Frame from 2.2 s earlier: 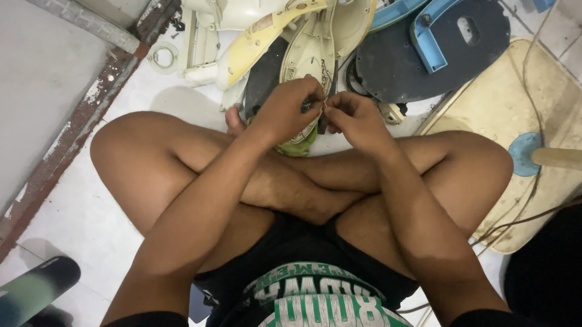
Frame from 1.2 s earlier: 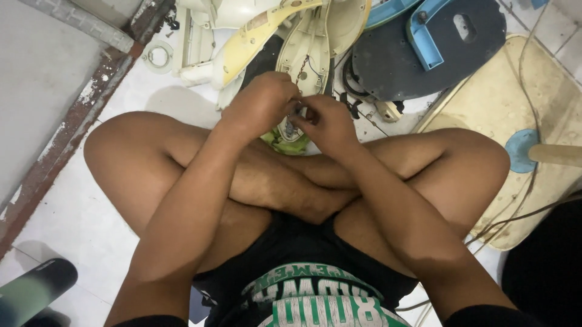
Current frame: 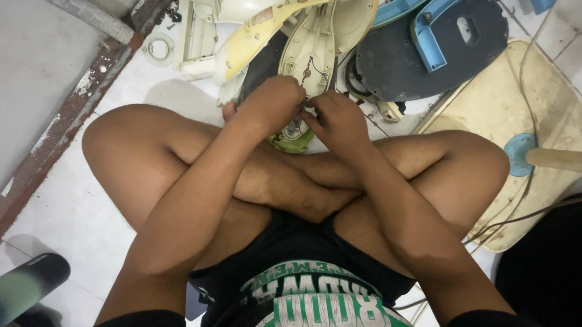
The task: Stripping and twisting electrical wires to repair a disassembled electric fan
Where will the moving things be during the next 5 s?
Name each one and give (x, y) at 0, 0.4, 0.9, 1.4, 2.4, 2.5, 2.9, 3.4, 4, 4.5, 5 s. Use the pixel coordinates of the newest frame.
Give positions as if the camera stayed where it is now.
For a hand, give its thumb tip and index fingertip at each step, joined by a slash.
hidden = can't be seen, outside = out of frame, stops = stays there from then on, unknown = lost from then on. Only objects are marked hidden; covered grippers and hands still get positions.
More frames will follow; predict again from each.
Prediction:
thin red and black electrical wires: (305, 94) (306, 94) (308, 94) (303, 92) (314, 95) stops
left hand: (300, 101)/(290, 109) (305, 98)/(293, 108) (301, 100)/(295, 111) (294, 101)/(294, 105) (310, 106)/(307, 109) (311, 107)/(310, 112) (311, 107)/(312, 111) (311, 106)/(311, 109) (310, 106)/(308, 109) stops
right hand: (303, 114)/(308, 105) (311, 108)/(311, 107) (313, 118)/(315, 103) (306, 113)/(303, 103) (318, 108)/(320, 103) (320, 107)/(321, 102) (336, 110)/(327, 101) (322, 109)/(322, 102) (319, 106)/(317, 114) (324, 126)/(316, 105) (318, 106)/(317, 112)

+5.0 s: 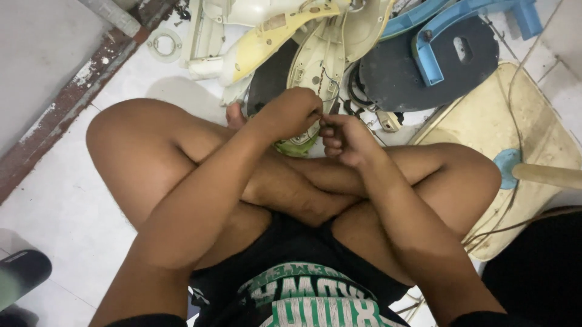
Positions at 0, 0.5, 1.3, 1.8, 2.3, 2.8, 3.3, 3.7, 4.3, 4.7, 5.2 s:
right hand: (325, 115)/(324, 121) (337, 127)/(331, 115) (322, 111)/(325, 124) (324, 118)/(320, 110) (317, 121)/(317, 118) (321, 117)/(322, 124) (325, 121)/(324, 113) (317, 120)/(318, 114) (323, 117)/(324, 126) (329, 119)/(328, 115) (324, 118)/(319, 124)

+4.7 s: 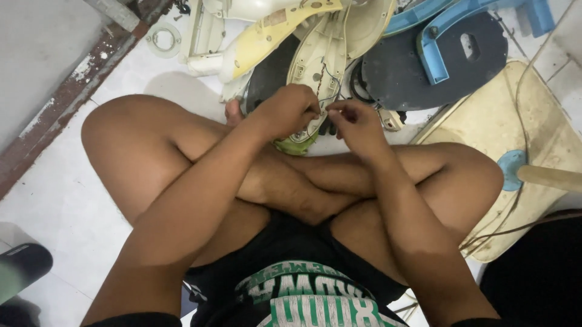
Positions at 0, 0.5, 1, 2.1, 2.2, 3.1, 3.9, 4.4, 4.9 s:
left hand: (315, 115)/(315, 117) (317, 117)/(317, 118) (314, 116)/(312, 117) (319, 115)/(319, 107) (319, 115)/(319, 105) (320, 115)/(320, 106) (326, 122)/(325, 114) (325, 120)/(328, 113) (321, 120)/(324, 114)
right hand: (330, 115)/(329, 111) (324, 114)/(319, 120) (320, 123)/(320, 110) (324, 119)/(322, 124) (330, 116)/(328, 115) (319, 123)/(322, 123) (331, 115)/(336, 117) (331, 115)/(333, 117) (334, 126)/(330, 114)

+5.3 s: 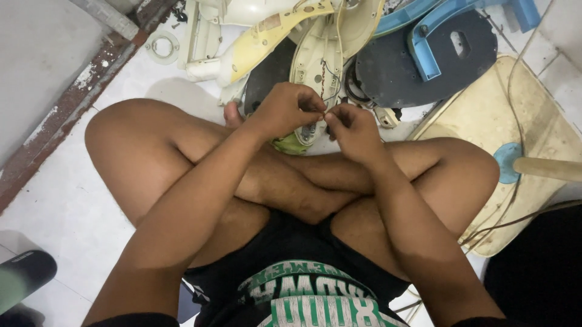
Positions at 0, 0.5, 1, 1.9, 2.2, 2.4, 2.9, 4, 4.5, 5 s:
left hand: (318, 119)/(322, 112) (316, 118)/(320, 111) (319, 120)/(321, 113) (300, 94)/(295, 88) (285, 102)/(291, 89) (307, 125)/(310, 104) (318, 117)/(314, 114) stops
right hand: (328, 116)/(328, 123) (327, 122)/(331, 105) (326, 122)/(326, 126) (331, 117)/(327, 124) (328, 118)/(326, 125) (328, 119)/(326, 125) (326, 118)/(329, 124) (332, 127)/(325, 113) (320, 121)/(325, 118) (326, 111)/(325, 119)

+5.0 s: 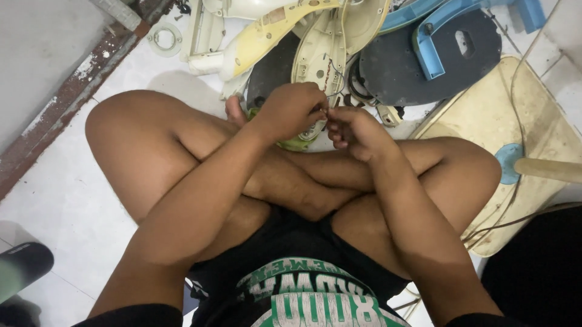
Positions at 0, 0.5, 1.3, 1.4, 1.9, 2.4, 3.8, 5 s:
thin red and black electrical wires: (326, 104) (326, 106) (323, 104) (323, 104) (323, 98) (321, 94) (334, 87) (341, 87)
left hand: (322, 116)/(318, 112) (322, 116)/(319, 113) (310, 115)/(315, 103) (308, 117)/(313, 105) (317, 102)/(324, 94) (314, 92)/(321, 78) (330, 87)/(331, 84) (341, 102)/(338, 89)
right hand: (329, 108)/(328, 117) (326, 116)/(329, 117) (331, 111)/(327, 109) (330, 111)/(327, 111) (327, 101)/(326, 96) (323, 110)/(319, 95) (338, 87)/(337, 84) (347, 85)/(349, 89)

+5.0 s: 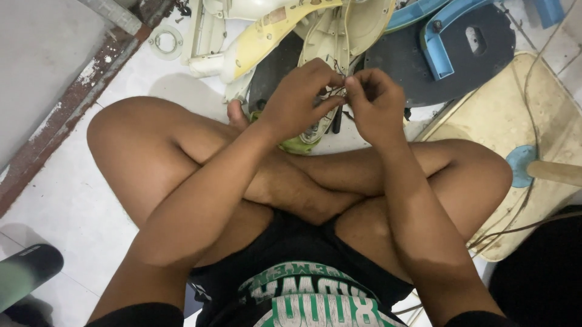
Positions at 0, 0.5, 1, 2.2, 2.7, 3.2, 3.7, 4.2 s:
left hand: (342, 100)/(339, 87) (335, 97)/(337, 94) (337, 95)/(334, 90) (338, 95)/(339, 85) (341, 95)/(340, 89) (338, 96)/(338, 92) (330, 94)/(332, 91) (337, 95)/(340, 93)
right hand: (349, 83)/(351, 87) (351, 86)/(350, 86) (354, 85)/(352, 86) (353, 83)/(350, 93) (354, 83)/(350, 90) (353, 82)/(353, 85) (339, 100)/(341, 99) (348, 90)/(345, 97)

